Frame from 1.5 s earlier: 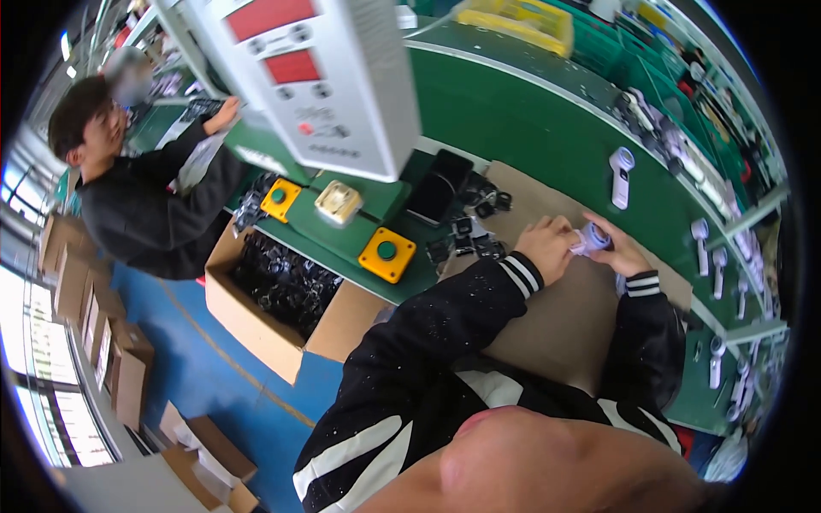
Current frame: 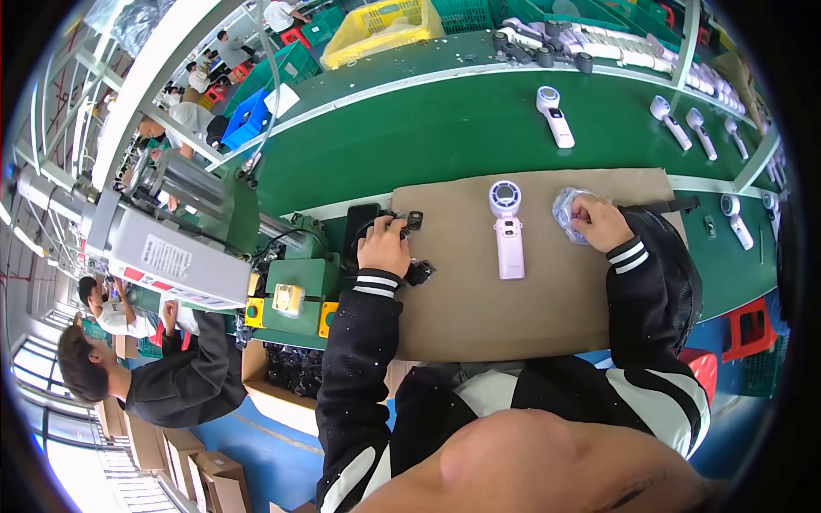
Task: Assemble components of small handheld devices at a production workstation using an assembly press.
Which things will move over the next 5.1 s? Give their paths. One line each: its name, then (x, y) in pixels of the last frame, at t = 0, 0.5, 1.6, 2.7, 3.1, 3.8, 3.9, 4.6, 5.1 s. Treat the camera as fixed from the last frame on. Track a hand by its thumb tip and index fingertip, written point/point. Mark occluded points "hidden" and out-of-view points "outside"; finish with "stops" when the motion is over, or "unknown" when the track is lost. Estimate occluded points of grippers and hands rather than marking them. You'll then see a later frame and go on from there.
small black display cover: hidden hidden (475, 199) (518, 221) (519, 222) (509, 216) stops
left hand: (401, 246)/(403, 228) (392, 242)/(394, 232) (481, 211)/(481, 193) (511, 230)/(512, 213) (514, 230)/(503, 222) (505, 230)/(497, 206) (504, 229)/(498, 204) (505, 230)/(497, 202) (505, 233)/(499, 209)
right hand: (580, 224)/(580, 218) (580, 218)/(580, 216) (520, 230)/(517, 229) (534, 230)/(535, 231) (532, 222)/(532, 212) (520, 228)/(516, 204) stops

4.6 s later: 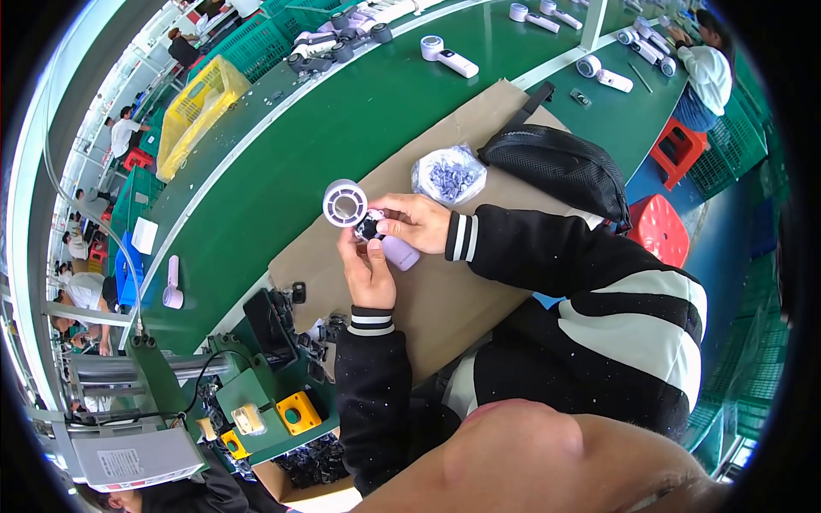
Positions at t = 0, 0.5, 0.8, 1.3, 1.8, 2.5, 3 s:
lilac handheld fan: (372, 228) (375, 230) (379, 232) (370, 232) (368, 234) (376, 233) (335, 248)
small black display cover: (369, 226) (374, 230) (375, 232) (379, 227) (376, 229) (362, 232) (352, 234)
left hand: (377, 241)/(355, 220) (380, 244)/(360, 225) (380, 246)/(360, 225) (384, 243)/(366, 226) (381, 243)/(361, 224) (393, 242)/(376, 231) (351, 243)/(329, 231)
right hand: (387, 224)/(370, 208) (386, 228)/(373, 212) (386, 228)/(372, 212) (395, 227)/(376, 213) (390, 230)/(371, 211) (403, 231)/(385, 215) (388, 252)/(378, 247)

